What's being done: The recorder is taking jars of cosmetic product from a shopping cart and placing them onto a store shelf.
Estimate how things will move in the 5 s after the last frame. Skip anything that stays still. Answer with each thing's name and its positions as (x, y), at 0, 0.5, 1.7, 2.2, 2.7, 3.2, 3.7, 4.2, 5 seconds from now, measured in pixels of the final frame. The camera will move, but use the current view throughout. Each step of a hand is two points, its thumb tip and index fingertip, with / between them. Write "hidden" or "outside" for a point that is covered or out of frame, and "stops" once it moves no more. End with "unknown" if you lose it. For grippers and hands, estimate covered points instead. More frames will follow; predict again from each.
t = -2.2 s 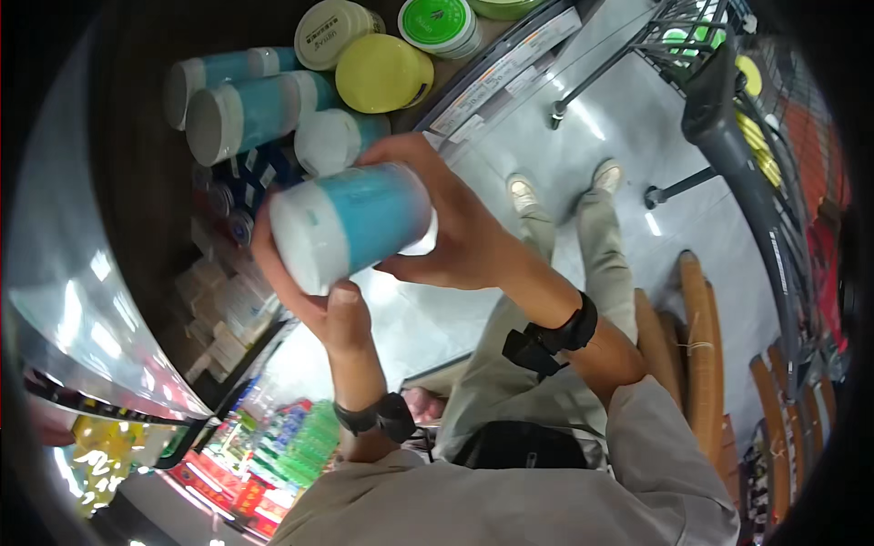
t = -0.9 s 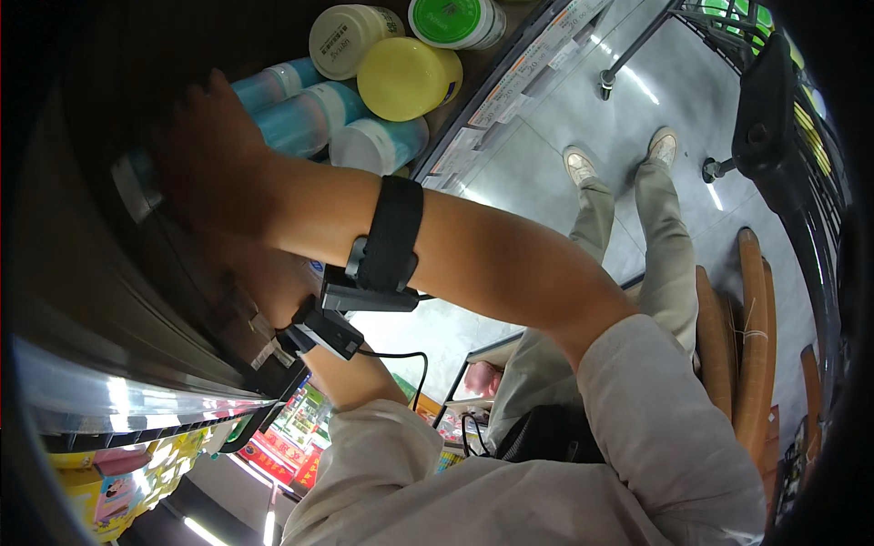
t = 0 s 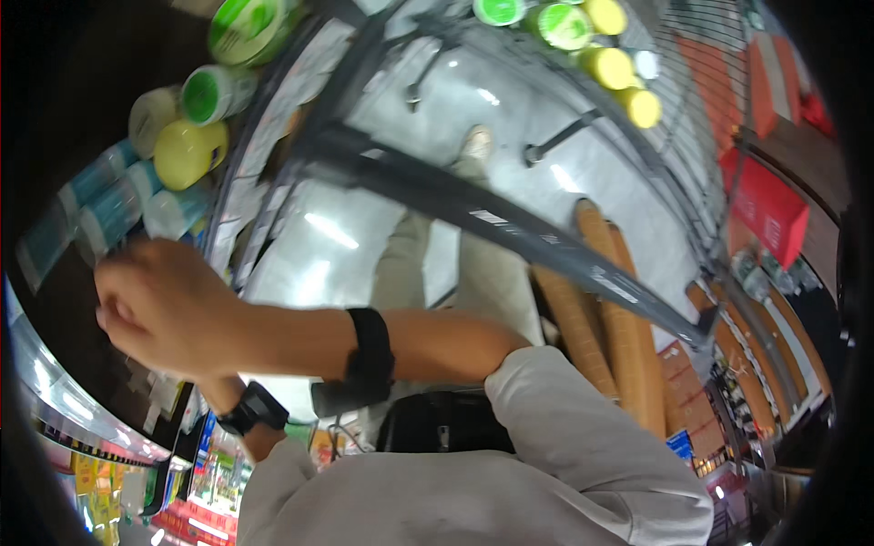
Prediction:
blue jar with white lid: hidden hidden outside hidden outside (219, 466) (162, 228) hidden hidden

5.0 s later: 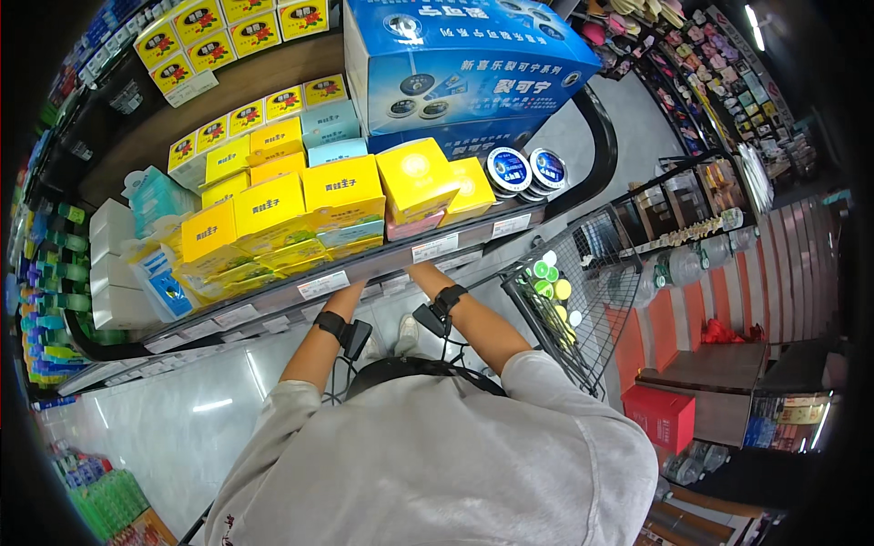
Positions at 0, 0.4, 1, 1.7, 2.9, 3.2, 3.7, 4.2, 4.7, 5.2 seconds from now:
blue jar with white lid: (575, 318) (575, 318) (575, 318) hidden (636, 236) (583, 263) (434, 345) (419, 315) (385, 253) (383, 249)
left hand: (357, 281)/(355, 261) (370, 272)/(371, 251) (444, 291)/(443, 295) (597, 300)/(595, 301) (622, 258)/(645, 237) (541, 303)/(593, 270) (417, 315)/(413, 340) (418, 324)/(408, 294) (383, 269)/(363, 238) (371, 250)/(350, 228)
right hand: (401, 261)/(398, 261) (402, 252)/(405, 246) (525, 313)/(517, 303) (587, 302)/(586, 303) (637, 250)/(634, 230) (590, 282)/(595, 239) (470, 323)/(442, 349) (416, 342)/(424, 303) (377, 274)/(401, 245) (375, 270)/(399, 242)

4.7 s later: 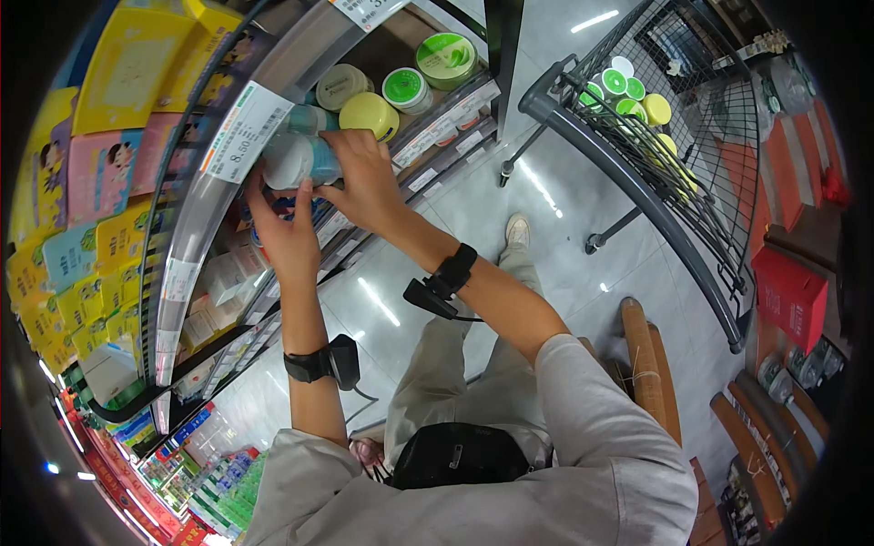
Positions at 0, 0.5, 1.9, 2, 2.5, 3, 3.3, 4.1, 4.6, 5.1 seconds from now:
blue jar with white lid: (300, 160) (305, 153) (301, 157) (301, 156) (302, 157) (302, 157) (302, 158) (314, 158) (206, 320) hidden
left hand: (312, 182)/(264, 159) (285, 166)/(251, 155) (260, 128)/(229, 129) (261, 129)/(229, 133) (267, 126)/(238, 124) (268, 123)/(235, 121) (266, 128)/(232, 124) (309, 217)/(280, 198) (112, 422)/(107, 398) (132, 360)/(157, 332)
right hand: (321, 189)/(327, 135) (319, 184)/(330, 130) (337, 181)/(334, 132) (337, 181)/(335, 133) (338, 180)/(335, 132) (337, 180)/(335, 132) (338, 181)/(335, 132) (343, 176)/(341, 137) (205, 315)/(211, 292) (478, 382)/(392, 171)

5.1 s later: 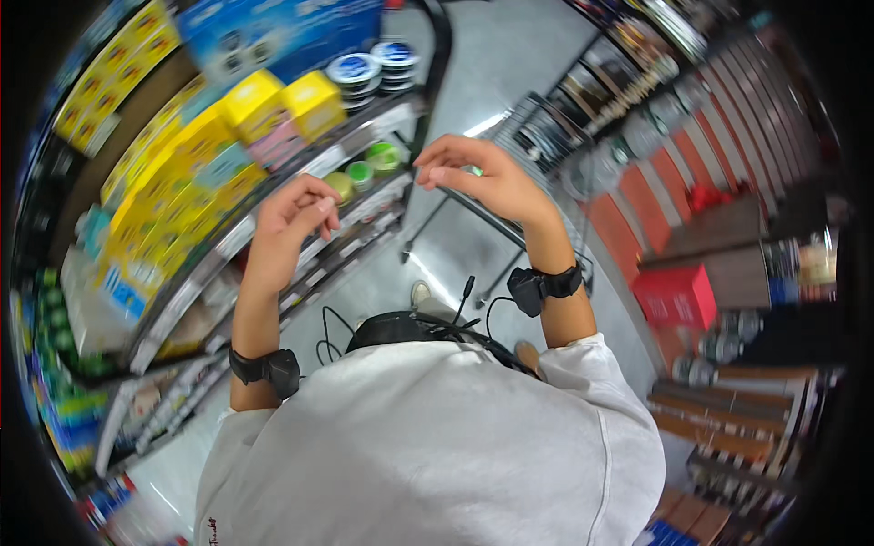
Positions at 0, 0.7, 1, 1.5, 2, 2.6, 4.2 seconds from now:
blue jar with white lid: hidden (508, 165) (508, 165) (486, 175) (530, 165) (574, 153) (309, 211)
left hand: (327, 198)/(335, 198) (564, 131)/(557, 134) (529, 163)/(519, 160) (483, 183)/(469, 171) (524, 164)/(531, 160) (545, 184)/(559, 142) (317, 210)/(292, 196)
right hand: (439, 176)/(428, 165) (573, 145)/(567, 149) (523, 164)/(523, 172) (492, 166)/(487, 175) (527, 157)/(519, 162) (590, 151)/(559, 138) (303, 208)/(305, 181)

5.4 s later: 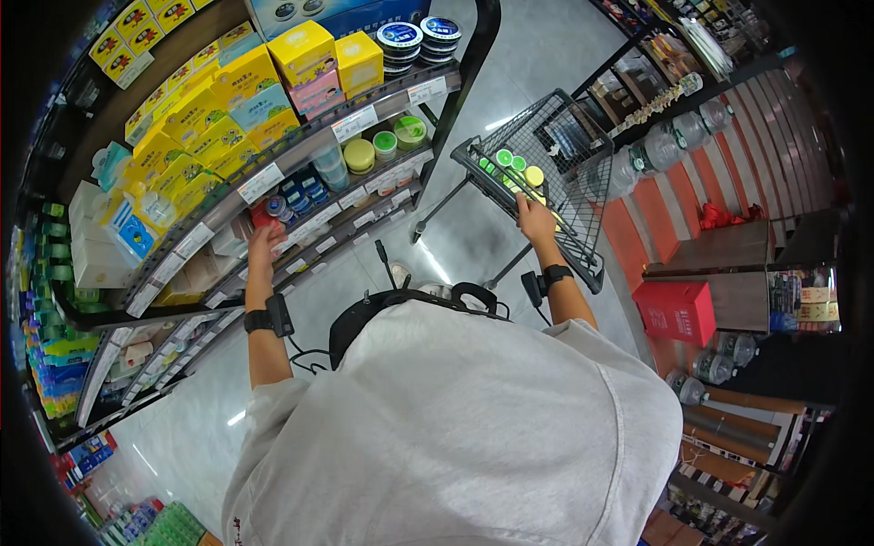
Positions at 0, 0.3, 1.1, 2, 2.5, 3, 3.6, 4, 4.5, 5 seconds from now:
white jar with green lid: (504, 158) (504, 158) (504, 158) (567, 113) (510, 123) (464, 156) (419, 197) (407, 195) (379, 120) (355, 124)
left hand: (271, 221)/(274, 221) (268, 236)/(280, 236) (539, 128)/(531, 134) (560, 111)/(565, 111) (499, 123)/(509, 94) (458, 146)/(466, 155) (428, 195)/(419, 188) (420, 206)/(406, 183) (387, 131)/(377, 108) (351, 133)/(345, 119)
right hand: (518, 194)/(523, 208) (515, 190)/(522, 208) (520, 162)/(515, 169) (574, 114)/(568, 120) (524, 100)/(490, 119) (489, 139)/(477, 166) (440, 187)/(425, 202) (417, 195)/(409, 194) (384, 126)/(390, 110) (362, 128)/(370, 116)

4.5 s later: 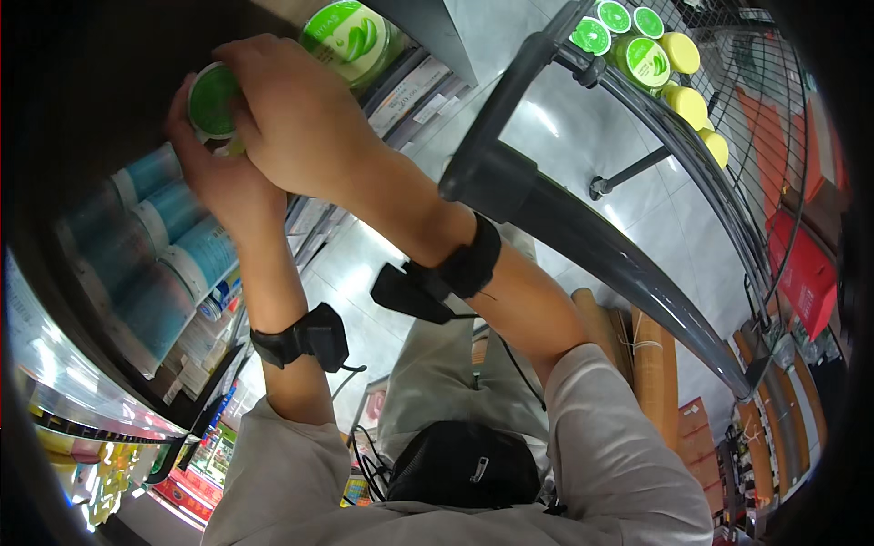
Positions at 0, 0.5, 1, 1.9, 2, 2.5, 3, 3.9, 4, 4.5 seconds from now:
white jar with green lid: (218, 104) (228, 92) (257, 88) stops
white jar with green lid: (647, 23) (647, 23) (647, 23) (647, 23) (647, 23) (647, 23) (647, 23) (663, 201) (662, 201) (629, 219)
gray wire shopping cart: (676, 109) (676, 109) (676, 109) (711, 143) (722, 146) (745, 146) (733, 174) (689, 188) (688, 188) (673, 199)
left hand: (262, 98)/(195, 83) (241, 101)/(219, 81) (367, 171)/(368, 104) (608, 387)/(531, 374) (658, 374)/(608, 353) (694, 159)/(726, 127) (711, 275)/(729, 252) (612, 202)/(607, 192) (611, 203)/(606, 193) (612, 230)/(621, 195)
right hand: (234, 111)/(225, 59) (226, 111)/(237, 61) (359, 295)/(347, 221) (726, 352)/(729, 341) (750, 341)/(750, 333) (706, 344)/(743, 293) (736, 373)/(739, 356) (658, 214)/(667, 228) (654, 214)/(664, 230) (651, 233)/(664, 234)

